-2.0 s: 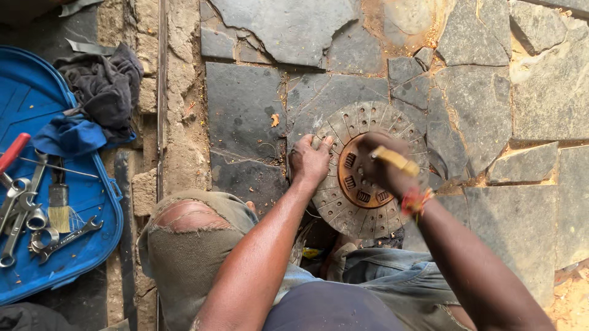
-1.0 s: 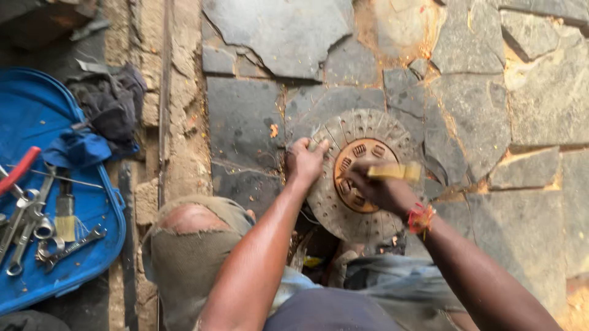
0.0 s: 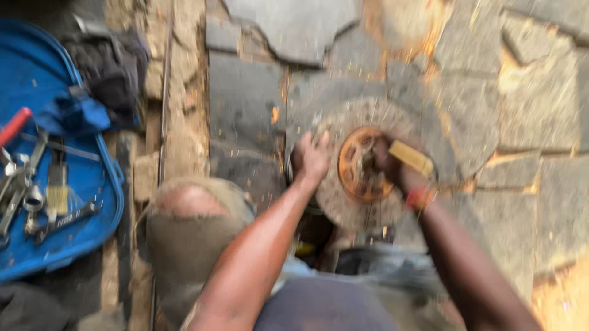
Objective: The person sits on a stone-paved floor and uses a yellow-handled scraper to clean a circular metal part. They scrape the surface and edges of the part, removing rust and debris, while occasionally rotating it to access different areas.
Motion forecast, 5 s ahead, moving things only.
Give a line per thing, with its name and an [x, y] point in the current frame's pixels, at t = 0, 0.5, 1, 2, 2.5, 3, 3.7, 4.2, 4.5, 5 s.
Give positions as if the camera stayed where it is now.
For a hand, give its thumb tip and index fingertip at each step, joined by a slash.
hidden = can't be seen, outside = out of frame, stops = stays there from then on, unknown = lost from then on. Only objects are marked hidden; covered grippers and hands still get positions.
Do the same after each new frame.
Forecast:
yellow-handled scraper knife: [401, 153] [384, 172] [375, 182] [380, 196] [370, 206] [376, 208] [357, 209] [370, 204] [360, 207] [363, 206]
left hand: [326, 141]/[318, 144] [322, 140]/[312, 150] [321, 140]/[304, 139] [319, 137]/[306, 138] [309, 143]/[303, 154] stops
right hand: [367, 146]/[365, 140] [359, 147]/[361, 144] [356, 161]/[356, 154] [351, 181]/[352, 178] [353, 180]/[354, 175] [353, 179]/[353, 174] [339, 181]/[340, 176] [348, 174]/[351, 171] [342, 178]/[344, 171] [341, 179]/[345, 174]

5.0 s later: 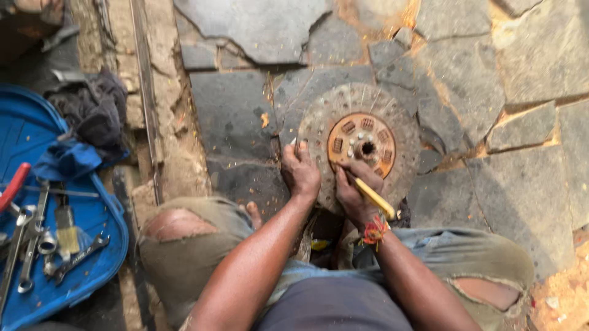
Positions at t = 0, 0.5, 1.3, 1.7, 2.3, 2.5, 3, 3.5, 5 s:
yellow-handled scraper knife: [365, 189] [371, 180] [385, 172] [383, 194] [369, 204] [367, 222] [393, 187] [380, 170] [353, 220]
left hand: [302, 140]/[300, 148] [302, 141]/[302, 148] [302, 141]/[300, 151] [298, 139]/[296, 148] [298, 137]/[294, 146] [300, 132]/[296, 142] [298, 139]/[294, 147] [297, 144]/[292, 153] [355, 203]/[329, 187]
right hand: [339, 167]/[342, 162] [341, 164]/[341, 160] [357, 156]/[357, 153] [359, 172]/[359, 167] [356, 182]/[353, 173] [358, 195]/[353, 186] [359, 174]/[361, 172] [349, 161]/[347, 160] [347, 197]/[350, 184]

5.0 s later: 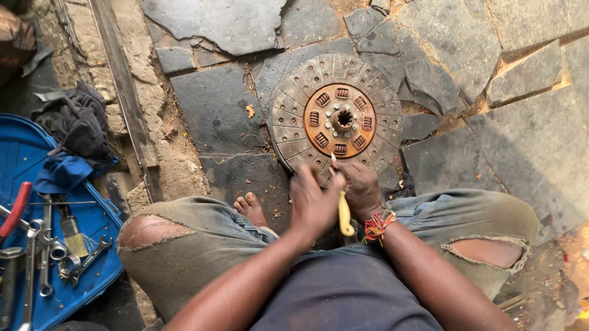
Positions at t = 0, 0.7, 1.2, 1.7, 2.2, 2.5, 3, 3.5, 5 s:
yellow-handled scraper knife: [341, 197] [332, 174] [333, 175] [330, 166] [332, 162] [331, 164] [330, 168] [309, 161] [260, 177]
left hand: [339, 180]/[314, 167] [324, 185]/[329, 163] [323, 190]/[328, 172] [317, 176]/[317, 176] [331, 164]/[327, 178] [334, 163]/[321, 172] [324, 175]/[319, 179] [302, 174]/[297, 176] [305, 145]/[297, 153]
right hand: [333, 175]/[333, 162] [387, 121]/[401, 111] [384, 129]/[398, 116] [382, 130]/[397, 116] [380, 129]/[398, 117] [378, 127]/[395, 120] [379, 131]/[392, 128] [377, 132]/[390, 131] [377, 129]/[384, 129]

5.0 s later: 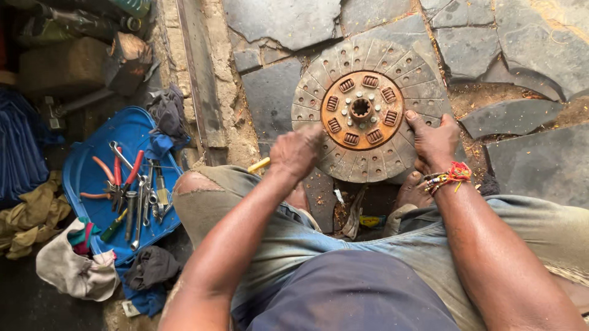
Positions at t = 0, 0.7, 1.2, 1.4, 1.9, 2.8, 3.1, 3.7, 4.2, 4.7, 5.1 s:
yellow-handled scraper knife: [271, 160] [268, 158] [267, 156] [269, 166] [274, 168] [275, 166] [278, 166] [271, 171] [290, 189] [265, 170] [275, 181]
left hand: [316, 133]/[310, 141] [315, 143]/[316, 141] [311, 143]/[313, 138] [315, 142]/[315, 147] [319, 143]/[316, 149] [317, 143]/[317, 145] [317, 139]/[317, 150] [316, 146]/[317, 145] [331, 157]/[329, 164] [308, 135]/[305, 140] [318, 147]/[315, 158]
right hand: [407, 115]/[422, 116] [408, 117]/[422, 117] [408, 120]/[422, 121] [407, 118]/[421, 122] [408, 119]/[423, 130] [404, 123]/[417, 129] [407, 119]/[420, 127] [407, 121]/[421, 131] [409, 120]/[421, 127] [405, 133]/[413, 143] [403, 130]/[416, 138]

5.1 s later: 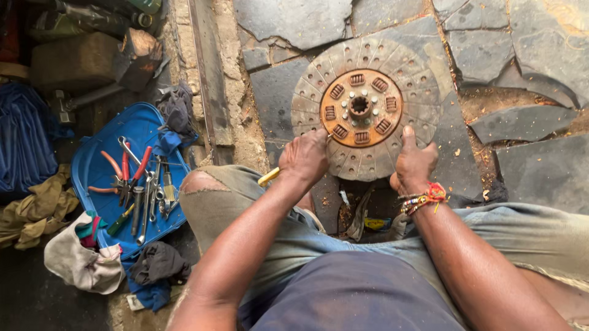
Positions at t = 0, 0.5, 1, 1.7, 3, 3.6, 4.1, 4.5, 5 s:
round rusty clutch disc: [363, 109] [363, 109] [368, 105] [333, 94] [337, 98] [338, 100] [345, 100] [341, 100] [346, 99]
yellow-handled scraper knife: [278, 171] [271, 177] [342, 145] [327, 166] [331, 151] [319, 149] [320, 142] [326, 152] [332, 148]
left hand: [323, 139]/[319, 150] [325, 136]/[321, 149] [339, 145]/[342, 147] [327, 137]/[322, 141] [290, 105]/[294, 112] [291, 105]/[289, 104] [296, 106]/[291, 105] stops
right hand: [409, 126]/[421, 135] [410, 127]/[419, 134] [415, 126]/[429, 135] [324, 172]/[326, 139] [333, 162]/[331, 168] [322, 160]/[320, 141] [327, 155]/[325, 135] [329, 154]/[325, 132] [336, 161]/[336, 135]

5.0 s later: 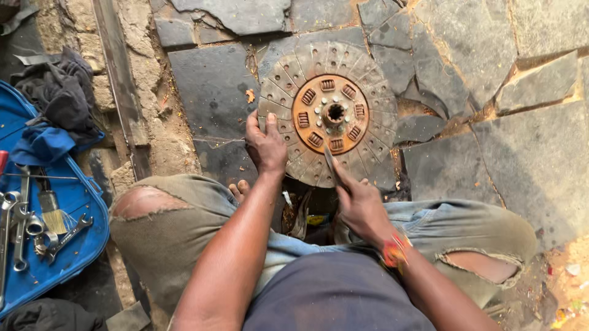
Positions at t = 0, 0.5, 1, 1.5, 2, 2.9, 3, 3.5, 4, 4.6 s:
yellow-handled scraper knife: [333, 170] [373, 172] [393, 163] [384, 172] [403, 175] [389, 175] [406, 167] [409, 155] [415, 154] [407, 158]
left hand: [270, 115]/[267, 112] [285, 112]/[263, 106] [281, 116]/[275, 119] [281, 114]/[275, 117] [280, 115]/[273, 120] [281, 114]/[274, 117] [280, 114]/[274, 119] [280, 114]/[273, 117] [279, 118]/[273, 121] [273, 119]/[270, 119]
right hand: [340, 185]/[336, 157] [380, 178]/[376, 162] [370, 156]/[375, 167] [360, 159]/[373, 170] [366, 157]/[377, 164] [362, 159]/[372, 168] [374, 149]/[381, 159] [378, 146]/[385, 149] [386, 135]/[389, 140] [378, 144]/[382, 148]

